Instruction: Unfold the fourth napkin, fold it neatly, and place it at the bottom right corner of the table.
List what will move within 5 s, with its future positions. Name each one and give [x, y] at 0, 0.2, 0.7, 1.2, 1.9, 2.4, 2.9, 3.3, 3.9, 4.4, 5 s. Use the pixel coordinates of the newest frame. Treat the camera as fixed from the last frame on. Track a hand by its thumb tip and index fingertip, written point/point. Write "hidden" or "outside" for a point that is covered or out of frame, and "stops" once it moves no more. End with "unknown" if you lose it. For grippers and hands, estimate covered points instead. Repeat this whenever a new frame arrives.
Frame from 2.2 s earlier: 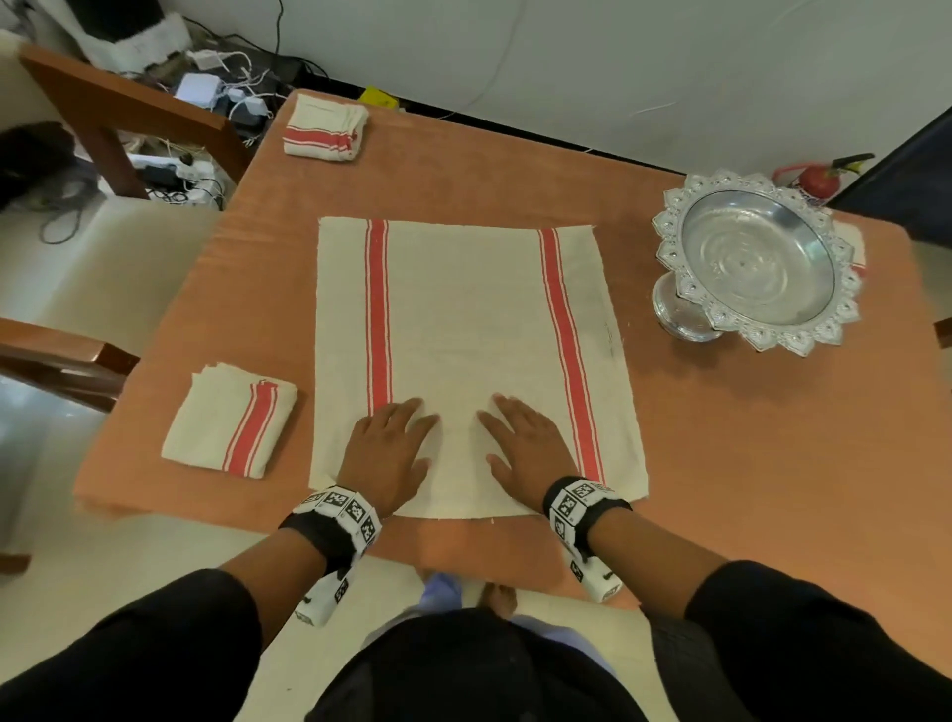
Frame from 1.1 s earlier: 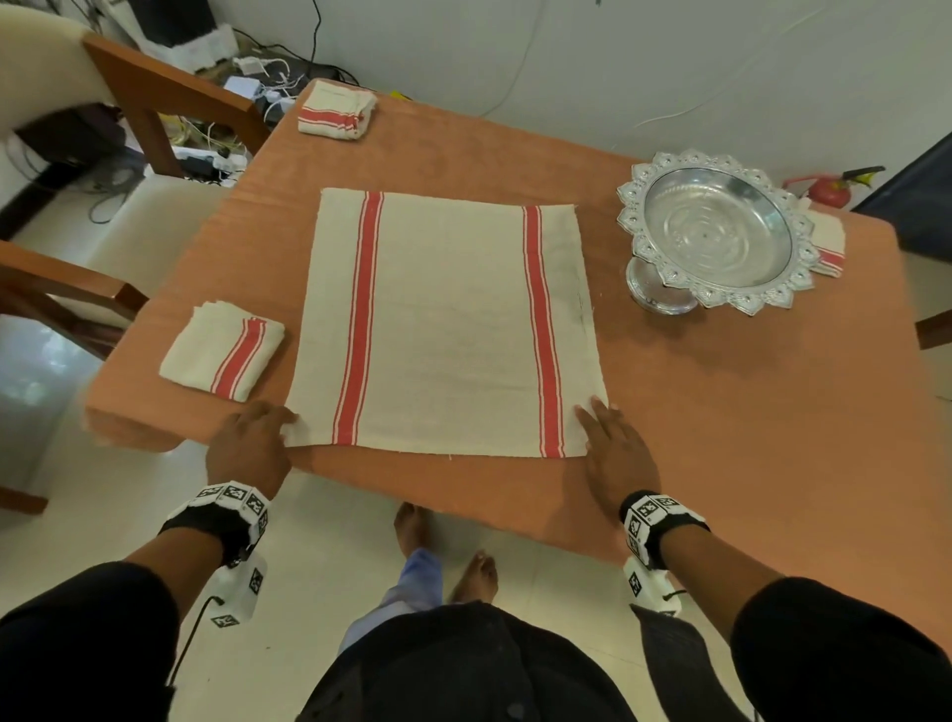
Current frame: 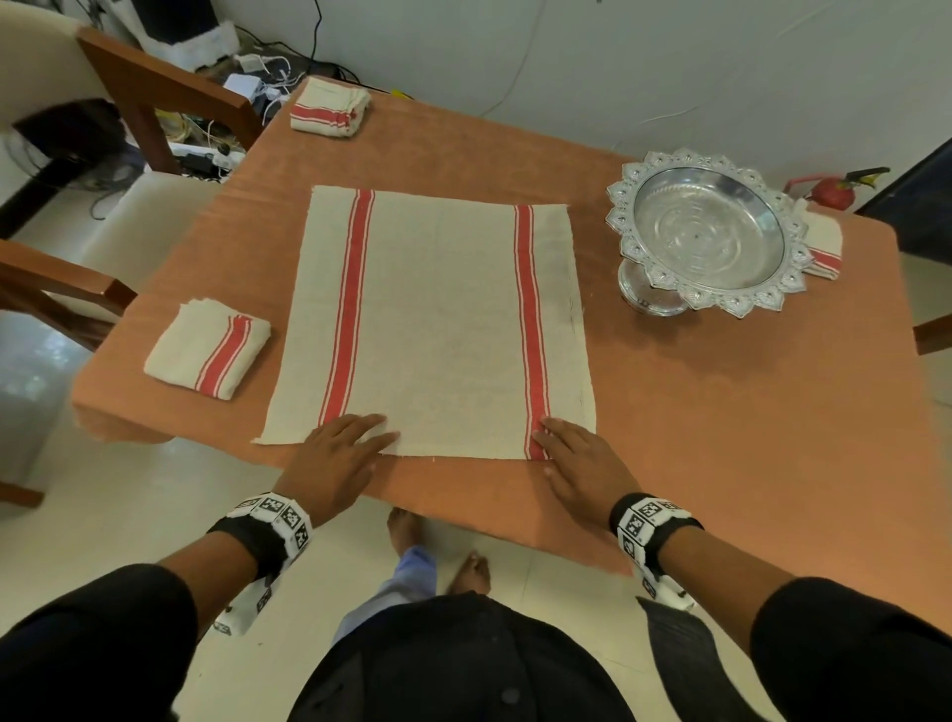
cream napkin with red stripes: [436, 322] [436, 322] [437, 323] [438, 313] [435, 296] [438, 286] [444, 284] stops
left hand: [369, 472]/[390, 437] [356, 462]/[373, 437] [299, 459]/[316, 444] [276, 425]/[283, 423] [258, 287]/[271, 285] [281, 217]/[291, 221] [298, 189]/[304, 193] [307, 184]/[316, 190] [316, 180]/[315, 181] [407, 226]/[404, 210] [376, 238]/[367, 209]
right hand: [549, 469]/[540, 433] [554, 467]/[543, 439] [568, 458]/[553, 449] [556, 421]/[552, 415] [563, 298]/[557, 296] [551, 225]/[551, 225] [549, 208]/[548, 211] [554, 205]/[553, 207] [552, 202]/[552, 196] [443, 238]/[451, 227] [504, 248]/[515, 228]

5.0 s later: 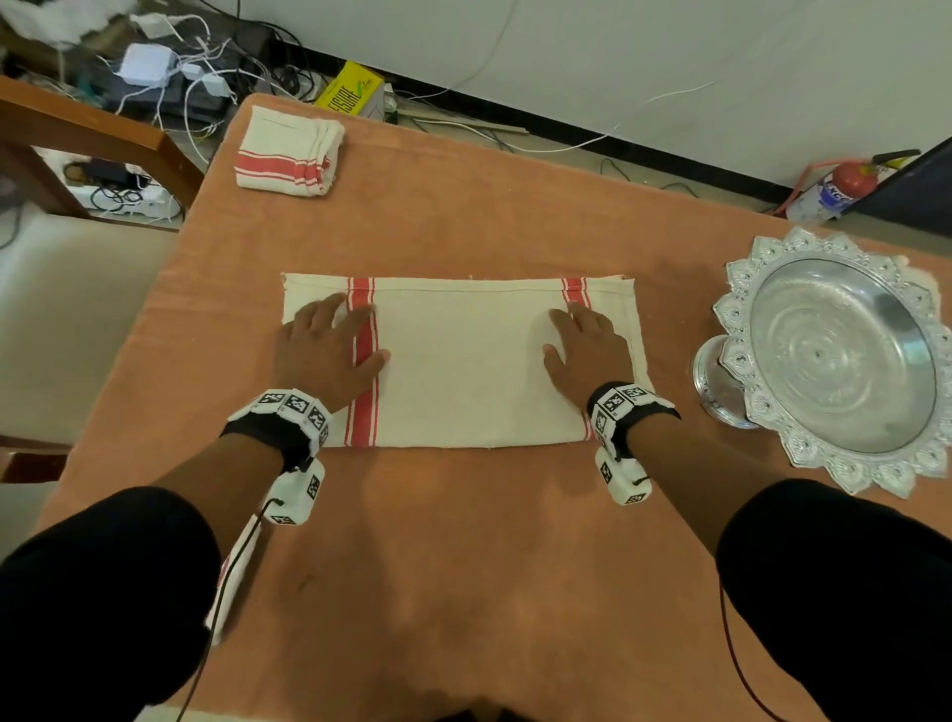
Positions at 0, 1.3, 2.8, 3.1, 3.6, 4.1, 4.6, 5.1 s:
cream napkin with red stripes: [464, 362] [464, 362] [464, 362] [464, 362] [481, 388] [476, 389] [464, 381] [456, 373]
left hand: [384, 355]/[366, 309] [335, 463]/[356, 427] [569, 343]/[588, 320] [593, 314]/[639, 300] [595, 294]/[614, 284] [619, 304]/[616, 289] [620, 289]/[608, 284] [615, 279]/[621, 266]
right hand: [551, 349]/[560, 316] [587, 440]/[573, 401] [637, 427]/[661, 411] [637, 425]/[661, 419] [637, 425]/[657, 423] [643, 416]/[654, 412] [648, 421]/[656, 424] [635, 422]/[648, 401]

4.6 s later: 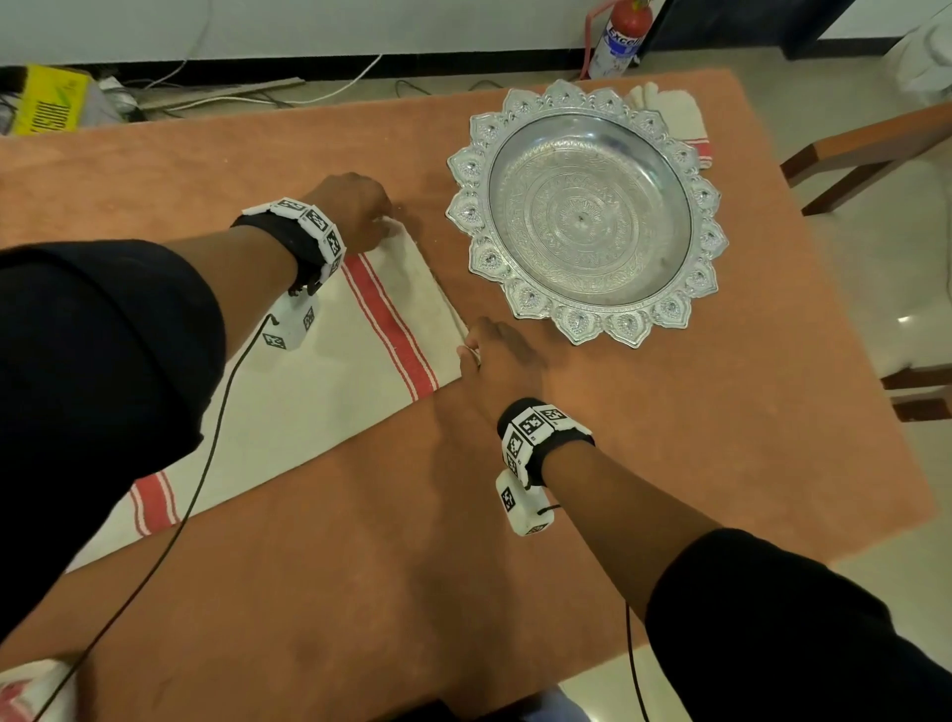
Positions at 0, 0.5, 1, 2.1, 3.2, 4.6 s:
cream napkin with red stripes: [295, 387] [268, 388] [214, 407] [162, 409] [143, 418] [137, 426]
left hand: [389, 227]/[380, 226] [361, 221]/[362, 205] [235, 244]/[246, 229] [5, 380]/outside outside [114, 445]/[77, 386]
right hand: [467, 352]/[476, 351] [449, 360]/[454, 334] [365, 395]/[372, 386] [90, 555]/[76, 537] [65, 545]/[61, 530] [165, 407]/[149, 358]

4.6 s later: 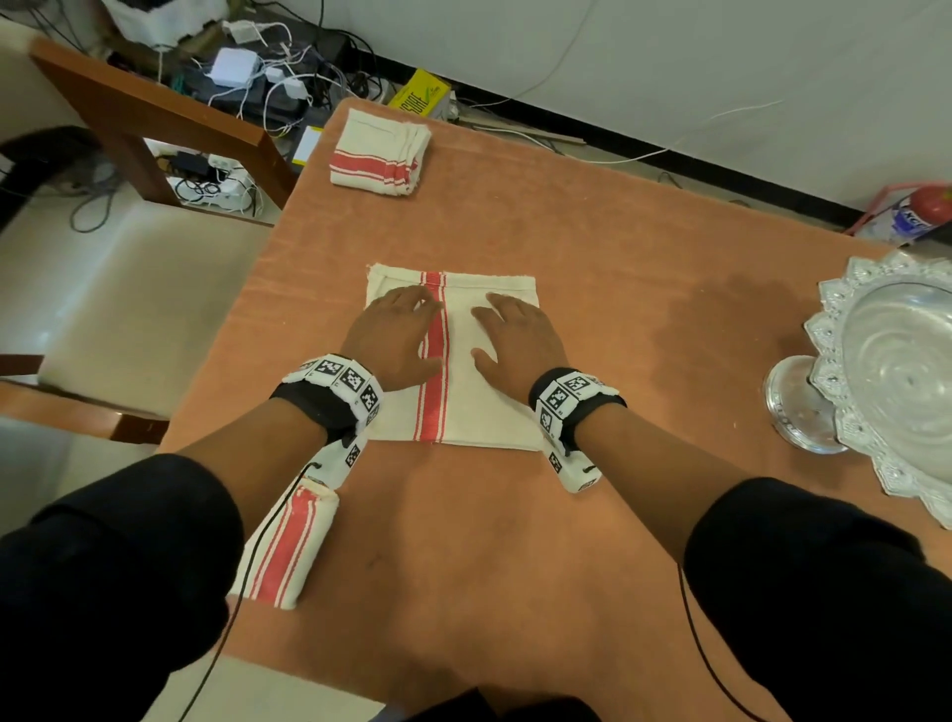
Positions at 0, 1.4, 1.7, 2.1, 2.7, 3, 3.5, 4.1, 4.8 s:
cream napkin with red stripes: [454, 357] [454, 357] [454, 357] [454, 357] [460, 379] [464, 375] [451, 371] [414, 335] [400, 338]
left hand: [438, 363]/[433, 309] [372, 448]/[388, 446] [361, 457]/[380, 450] [417, 387]/[430, 385] [504, 288]/[543, 291] [505, 275]/[533, 289] [500, 275]/[515, 274] [387, 272]/[396, 265] [361, 279]/[371, 269]
right hand: [477, 354]/[480, 313] [504, 454]/[495, 445] [521, 454]/[516, 451] [524, 430]/[545, 402] [528, 433]/[549, 420] [528, 433]/[548, 426] [512, 429]/[521, 428] [386, 434]/[383, 423] [371, 417]/[371, 411]

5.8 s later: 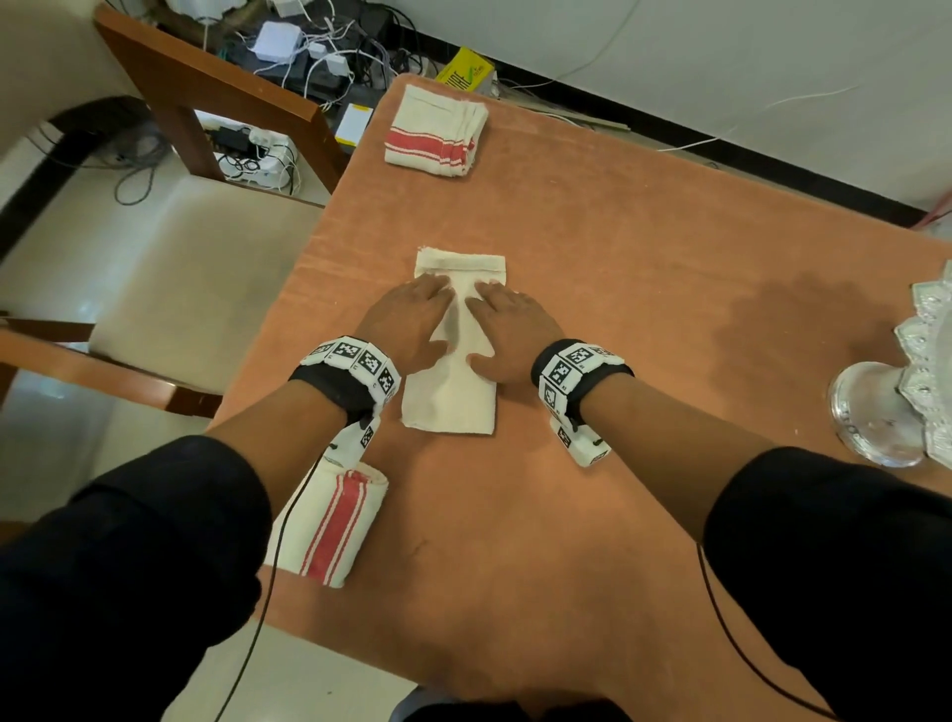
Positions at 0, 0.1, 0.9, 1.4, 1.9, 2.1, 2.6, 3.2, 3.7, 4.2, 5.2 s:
cream napkin with red stripes: [455, 342] [455, 342] [455, 342] [458, 347] [458, 345] [459, 347] [510, 394] [633, 478] [636, 483] [630, 479] [620, 462]
left hand: [442, 348]/[442, 293] [437, 359]/[441, 310] [408, 421]/[428, 378] [400, 447]/[417, 430] [409, 433]/[419, 419] [415, 433]/[422, 421] [533, 488]/[531, 470] [675, 578]/[678, 555] [549, 452]/[522, 436] [543, 431]/[526, 421] [669, 531]/[662, 463]
right hand: [472, 361]/[474, 299] [469, 373]/[470, 315] [484, 430]/[476, 405] [504, 458]/[492, 436] [467, 417]/[491, 420] [479, 419]/[498, 422] [566, 458]/[577, 453] [710, 519]/[731, 504] [704, 554]/[737, 535] [682, 571]/[714, 547] [707, 502]/[724, 504]

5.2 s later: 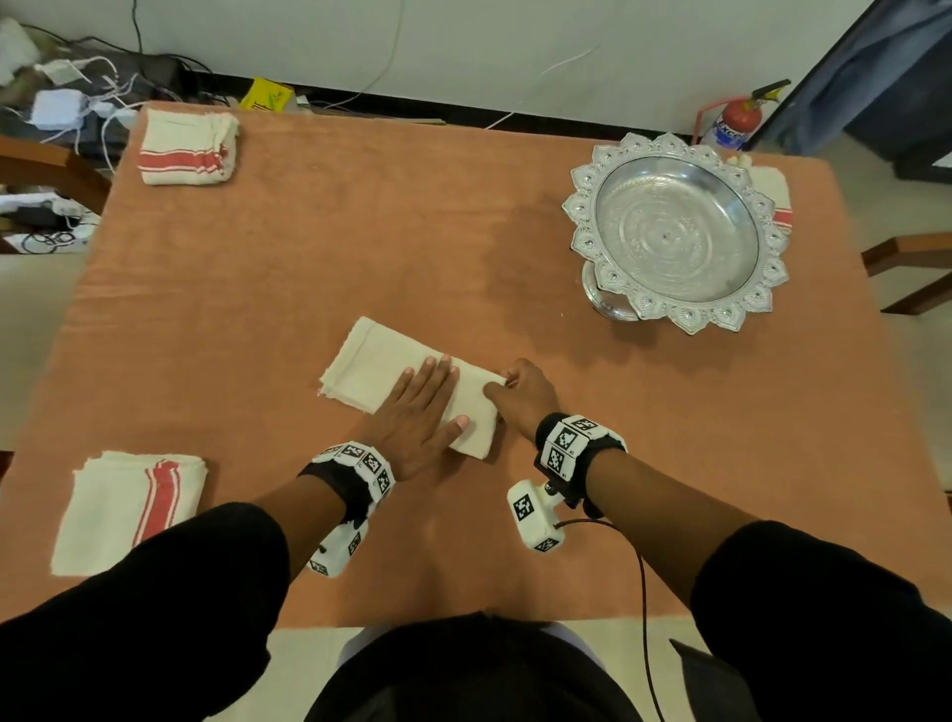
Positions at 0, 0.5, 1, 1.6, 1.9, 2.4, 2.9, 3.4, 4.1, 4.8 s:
cream napkin with red stripes: [405, 377] [386, 366] [374, 356] [368, 367] [372, 374] [369, 372] [372, 369] [379, 375] [377, 372] [370, 366]
left hand: [462, 420]/[452, 370] [419, 406]/[417, 374] [379, 373]/[382, 383] [354, 371]/[361, 405] [360, 381]/[358, 427] [368, 382]/[336, 375] [386, 394]/[351, 349] [393, 407]/[354, 351] [389, 406]/[355, 353] [364, 419]/[362, 388]
right hand: [490, 388]/[502, 384] [447, 338]/[431, 341] [393, 319]/[394, 317] [383, 336]/[400, 350] [376, 340]/[415, 353] [374, 339]/[414, 339] [404, 382]/[381, 355] [407, 401]/[375, 338] [411, 386]/[380, 345] [422, 404]/[403, 385]

